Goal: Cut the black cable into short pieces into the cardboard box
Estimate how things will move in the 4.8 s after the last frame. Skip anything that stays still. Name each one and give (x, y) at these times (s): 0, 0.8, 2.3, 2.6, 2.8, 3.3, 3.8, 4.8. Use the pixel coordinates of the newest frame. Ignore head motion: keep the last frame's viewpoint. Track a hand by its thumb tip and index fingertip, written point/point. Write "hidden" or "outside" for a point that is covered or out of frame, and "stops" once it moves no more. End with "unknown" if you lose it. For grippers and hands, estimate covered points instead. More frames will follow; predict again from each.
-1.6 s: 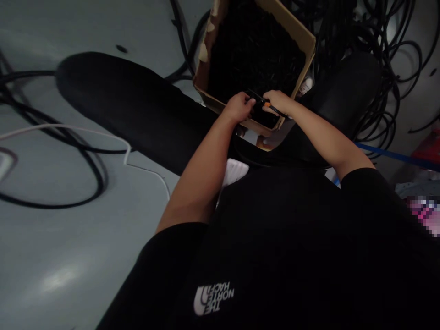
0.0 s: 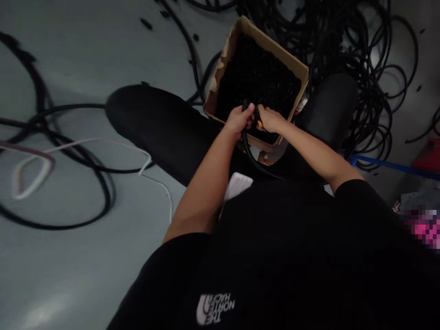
black-handled scissors: (258, 116) (243, 102) (218, 85) (238, 105) (247, 114) (249, 115) (247, 117) (259, 124)
long black cable: (245, 124) (241, 124) (223, 129) (229, 134) (240, 139) (238, 123) (237, 139) (244, 129)
left hand: (259, 97)/(253, 111) (231, 77)/(238, 101) (186, 53)/(203, 88) (213, 89)/(222, 100) (228, 103)/(236, 108) (241, 101)/(238, 110) (227, 104)/(236, 111) (249, 99)/(251, 112)
right hand: (259, 126)/(257, 110) (250, 177)/(247, 172) (237, 186)/(227, 173) unknown

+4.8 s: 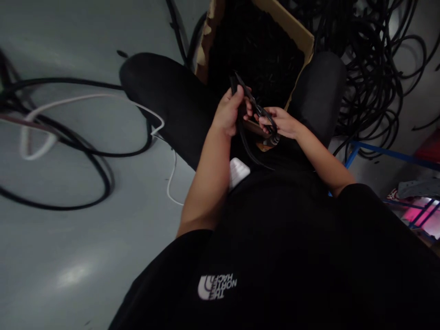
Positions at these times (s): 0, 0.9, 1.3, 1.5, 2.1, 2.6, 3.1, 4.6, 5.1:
black-handled scissors: (256, 106) (280, 121) (278, 121) (275, 127) (280, 123) (272, 119) (273, 123) (273, 123) (268, 114)
long black cable: (239, 112) (240, 111) (240, 110) (240, 110) (259, 113) (245, 108) (239, 105) (243, 108) (249, 108)
right hand: (248, 117)/(257, 118) (276, 144)/(272, 117) (274, 145)/(270, 117) (271, 147)/(265, 121) (259, 124)/(270, 123) (263, 129)/(276, 126) (265, 136)/(266, 125) (259, 133)/(261, 123) (257, 119)/(267, 125)

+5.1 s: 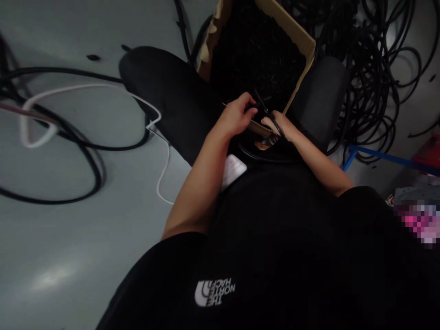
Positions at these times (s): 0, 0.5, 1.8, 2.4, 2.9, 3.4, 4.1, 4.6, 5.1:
black-handled scissors: (269, 114) (269, 122) hidden (270, 116) (271, 120) (279, 119) (270, 114) (271, 119) (274, 117)
long black cable: (250, 106) (251, 112) (259, 112) (250, 110) (250, 112) (249, 119) (245, 108) (246, 112) (244, 115)
left hand: (262, 108)/(259, 107) (253, 115)/(252, 112) (261, 115)/(258, 114) (254, 111)/(252, 110) (253, 114)/(252, 112) (253, 108)/(261, 112) (262, 107)/(251, 109) (258, 113)/(250, 112) (263, 113)/(252, 114)
right hand: (258, 118)/(268, 124) (266, 125)/(269, 129) unknown

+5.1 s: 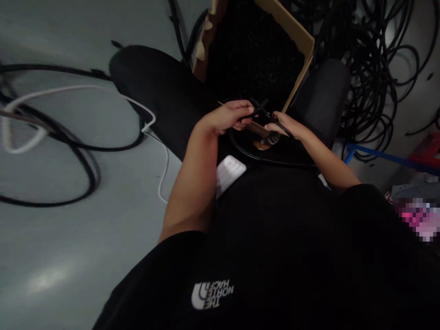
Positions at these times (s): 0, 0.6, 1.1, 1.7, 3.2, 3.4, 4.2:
black-handled scissors: (273, 117) (278, 117) (273, 115) (277, 124) hidden hidden (428, 123)
long black cable: (242, 115) (239, 117) (246, 110) (225, 104) (183, 50) (191, 45) (204, 35)
left hand: (262, 113)/(250, 114) (255, 98)/(257, 104) (249, 99)/(246, 95) (230, 91)/(209, 94) (93, 19)/(124, 38) (141, 25)/(155, 32) (123, 50)/(122, 22)
right hand: (262, 128)/(272, 126) (263, 126)/(272, 123) (257, 130)/(265, 125) (262, 142)/(270, 131) unknown

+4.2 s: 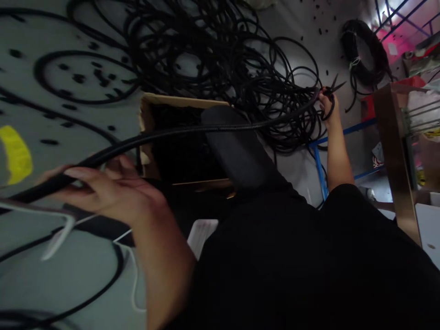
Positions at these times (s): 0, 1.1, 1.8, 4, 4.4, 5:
black-handled scissors: (329, 95) (337, 166) (407, 107) hidden hidden (402, 97)
long black cable: (120, 149) (217, 158) (218, 158) (141, 99) (146, 87) (260, 142)
left hand: (63, 197)/(58, 179) (210, 151)/(200, 155) (215, 153)/(209, 153) unknown
right hand: (320, 96)/(323, 96) (313, 173)/(325, 161) (394, 111)/(408, 104) (241, 132)/(242, 132) (238, 119)/(236, 116) (228, 96)/(212, 88)

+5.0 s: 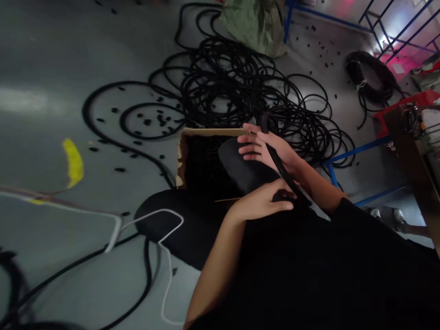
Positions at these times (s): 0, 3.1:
long black cable: (278, 165) (207, 145)
left hand: (296, 203)/(296, 193) (212, 123)/(218, 135)
right hand: (253, 130)/(241, 125) (289, 160)/(289, 160)

